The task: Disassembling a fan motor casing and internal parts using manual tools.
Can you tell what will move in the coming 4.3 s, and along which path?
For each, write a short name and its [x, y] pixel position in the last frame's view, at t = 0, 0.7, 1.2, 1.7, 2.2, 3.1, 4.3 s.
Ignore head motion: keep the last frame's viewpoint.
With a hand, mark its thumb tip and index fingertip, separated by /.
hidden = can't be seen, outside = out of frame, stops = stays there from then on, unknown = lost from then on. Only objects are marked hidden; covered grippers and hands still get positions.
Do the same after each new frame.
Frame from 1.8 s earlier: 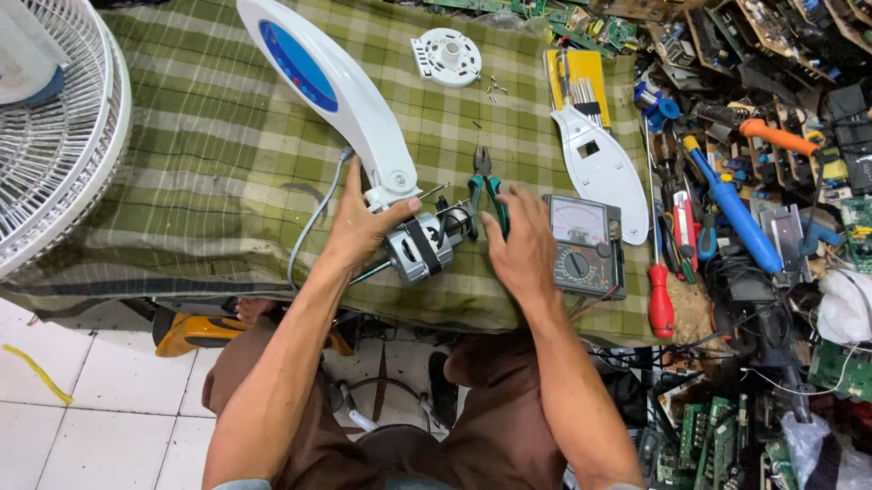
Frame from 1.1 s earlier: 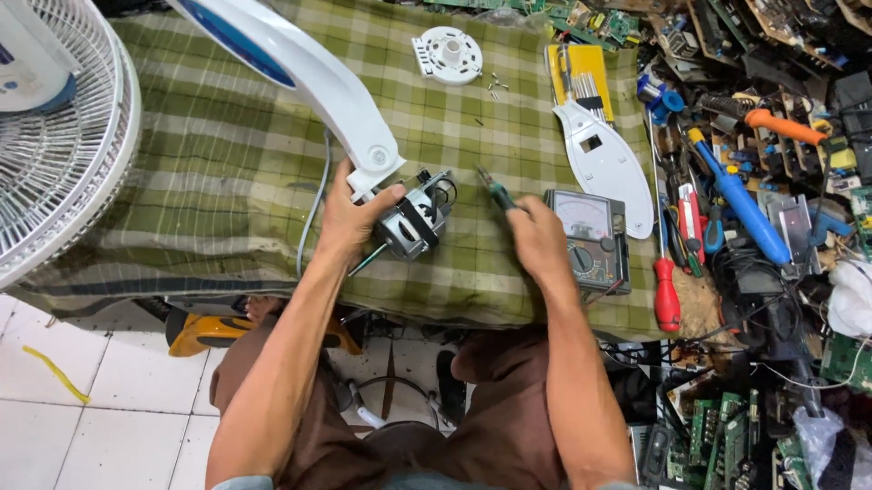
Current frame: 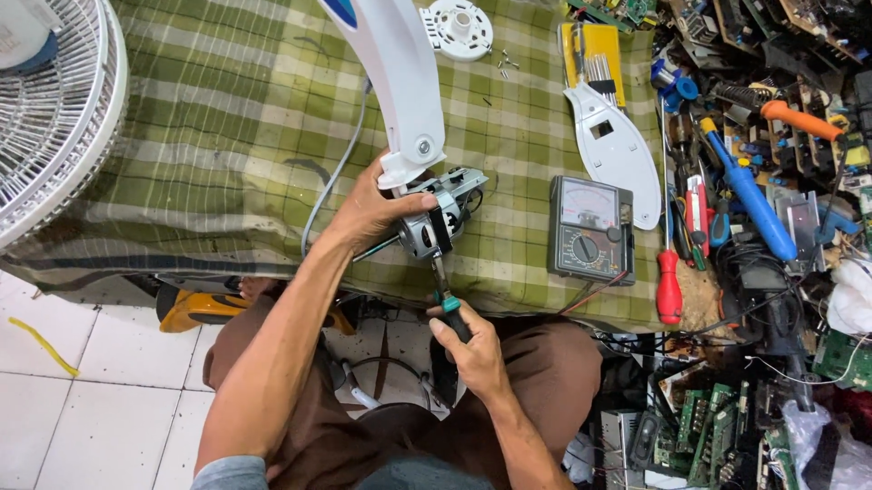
fan motor with white and blue neck: [413, 120] [415, 124] [428, 131] [439, 137] [448, 143] [470, 156] [487, 160]
green-handled pliers: [448, 304] [447, 302] [454, 306] [457, 310] [453, 310] [450, 318] [442, 326]
left hand: [433, 213]/[412, 152] [436, 210]/[421, 163] [445, 223]/[433, 168] [452, 229]/[442, 173] [458, 234]/[453, 179] [463, 247]/[458, 198] [468, 245]/[459, 211]
right hand: [433, 329]/[430, 320] [432, 313]/[422, 314] [434, 321]/[433, 325] [441, 320]/[454, 321] [431, 317]/[432, 320] [428, 325]/[431, 334] [428, 334]/[429, 331]

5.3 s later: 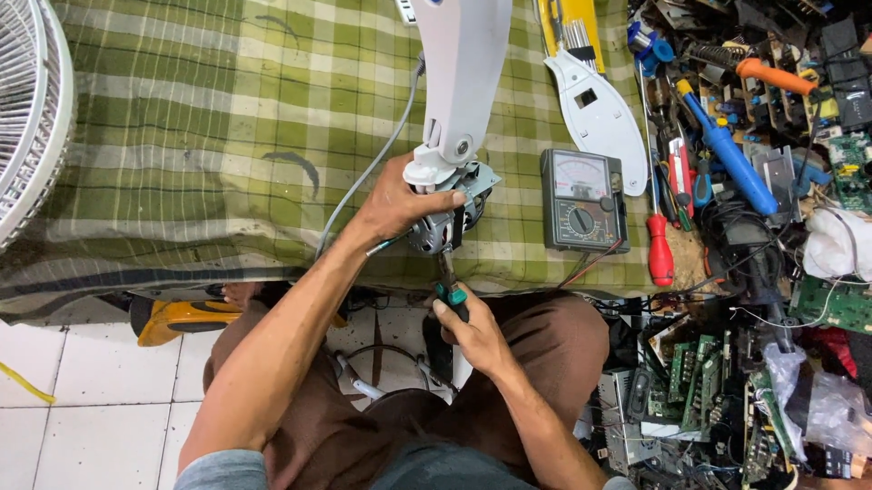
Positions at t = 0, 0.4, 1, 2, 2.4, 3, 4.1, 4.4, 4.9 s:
fan motor with white and blue neck: [458, 120] [463, 127] [479, 136] [480, 126] [491, 131] [477, 127] [521, 142] [481, 117] [452, 98]
green-handled pliers: [452, 294] [456, 298] [451, 297] [460, 325] [518, 302] [483, 281] [493, 271] [526, 260] [520, 220]
left hand: [463, 204]/[458, 167] [467, 214]/[461, 183] [474, 220]/[461, 193] [466, 214]/[461, 183] [473, 226]/[457, 195] [458, 216]/[449, 162] [471, 220]/[470, 169] [450, 200]/[449, 175] [429, 159]/[429, 170]
right hand: [434, 304]/[434, 309] [438, 309]/[442, 311] [435, 309]/[432, 304] [450, 341]/[447, 339] [503, 331]/[516, 330] [475, 304]/[467, 298] [494, 313]/[484, 298] [529, 284]/[540, 286] [543, 181]/[546, 178]

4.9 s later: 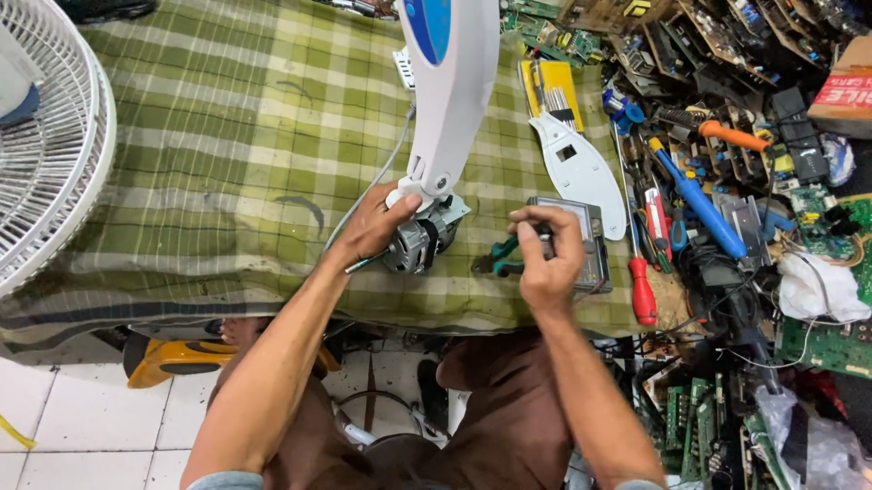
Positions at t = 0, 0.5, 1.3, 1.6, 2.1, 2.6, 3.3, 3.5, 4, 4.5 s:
fan motor with white and blue neck: [443, 150] [451, 145] [450, 138] [450, 138] [449, 139] [450, 141] [454, 145] [452, 144] [456, 144] [473, 153]
green-handled pliers: [504, 256] [493, 244] [465, 229] [459, 225] [462, 223] [463, 220] [463, 225] [461, 223] [460, 224] [454, 231]
left hand: [422, 202]/[423, 211] [433, 197]/[430, 202] [431, 192]/[428, 196] [431, 192]/[428, 199] [431, 193]/[428, 201] [433, 198]/[431, 202] [434, 201]/[430, 208] [434, 199]/[429, 207] [436, 203]/[430, 209] [442, 224]/[433, 214]
right hand: [523, 222]/[526, 219] [579, 221]/[542, 251] [535, 237]/[507, 236] [516, 236]/[501, 229] [533, 228]/[512, 229] [527, 223]/[545, 157] [517, 234]/[514, 179] [514, 234]/[517, 174] [517, 230]/[513, 190] [486, 226]/[480, 211]

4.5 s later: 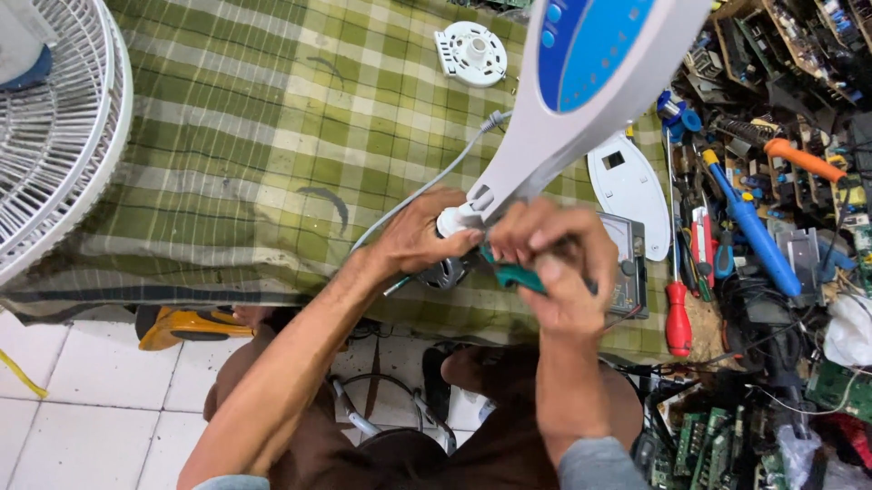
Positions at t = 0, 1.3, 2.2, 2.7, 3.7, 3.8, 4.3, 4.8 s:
fan motor with white and blue neck: [525, 163] [505, 151] [503, 149] [504, 147] [509, 148] [516, 149] [535, 151] [511, 144]
left hand: [481, 240]/[471, 225] [474, 217]/[469, 216] [475, 212]/[472, 212] [475, 211]/[471, 211] [473, 212]/[473, 218] [477, 222]/[472, 216] [482, 237]/[474, 224] [479, 218]/[470, 220]
right hand: [545, 265]/[539, 246] [583, 307]/[571, 292] [575, 303]/[574, 292] [571, 304]/[571, 295] [559, 302]/[573, 278] [558, 304]/[568, 280] [535, 301]/[533, 241] [597, 287]/[587, 272]

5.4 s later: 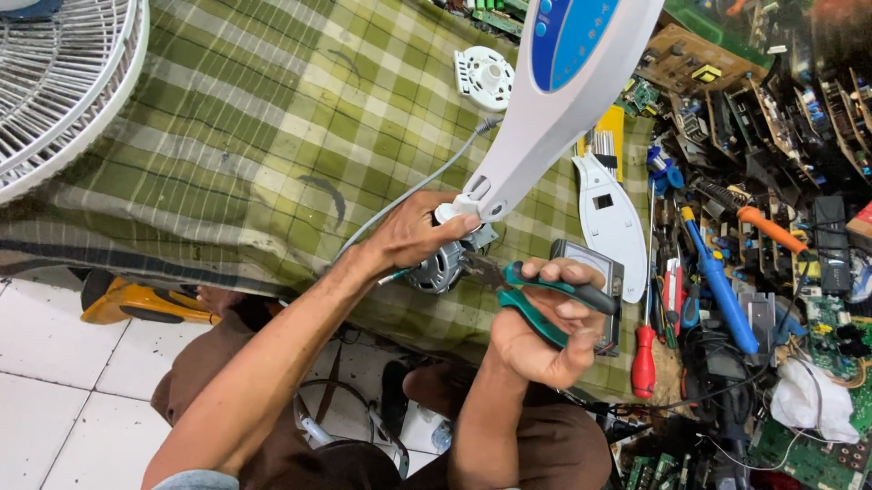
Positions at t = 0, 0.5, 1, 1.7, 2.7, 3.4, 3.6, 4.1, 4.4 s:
fan motor with white and blue neck: [518, 157] [516, 154] [514, 153] [519, 162] [462, 149] [470, 170] [456, 172] [441, 176] [433, 168]
green-handled pliers: [518, 287] [509, 289] [505, 287] [511, 281] [534, 179] [522, 222] stops
left hand: [477, 223]/[471, 226] [474, 215]/[475, 222] [473, 211]/[476, 220] [475, 224]/[470, 234] [455, 166]/[451, 178] [420, 159]/[440, 210] [369, 150]/[385, 198] [345, 196]/[339, 187] [402, 272]/[374, 219]
right hand: [588, 336]/[553, 317] [564, 336]/[543, 327] [556, 332]/[545, 316] [577, 301]/[554, 304] [514, 198]/[526, 194] [436, 303]/[464, 238] [416, 310]/[449, 251] [377, 306]/[417, 242] [617, 315]/[656, 309]

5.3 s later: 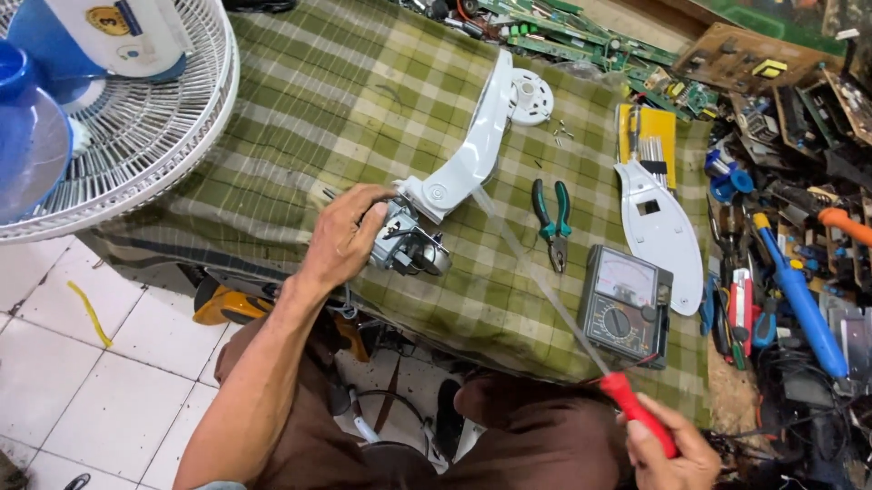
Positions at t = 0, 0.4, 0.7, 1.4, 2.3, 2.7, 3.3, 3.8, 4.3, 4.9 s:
long red-handled screwdriver: [619, 389] [612, 399] [615, 394] [627, 378] [625, 368] [637, 349] [636, 345] [620, 352] [607, 341] [615, 340]
left hand: [381, 208]/[396, 192] [381, 207]/[396, 192] [382, 207]/[396, 194] [384, 206]/[395, 194] [382, 204]/[396, 203] [380, 200]/[397, 195] [391, 194]/[386, 207] stops
right hand: [636, 421]/[645, 394] [631, 427]/[641, 403] [636, 422]/[645, 396] [647, 410]/[652, 383] [635, 382]/[637, 363] [693, 353]/[664, 363] [696, 359]/[664, 356] [612, 368]/[613, 334] [591, 334]/[591, 341] [575, 314]/[571, 322]

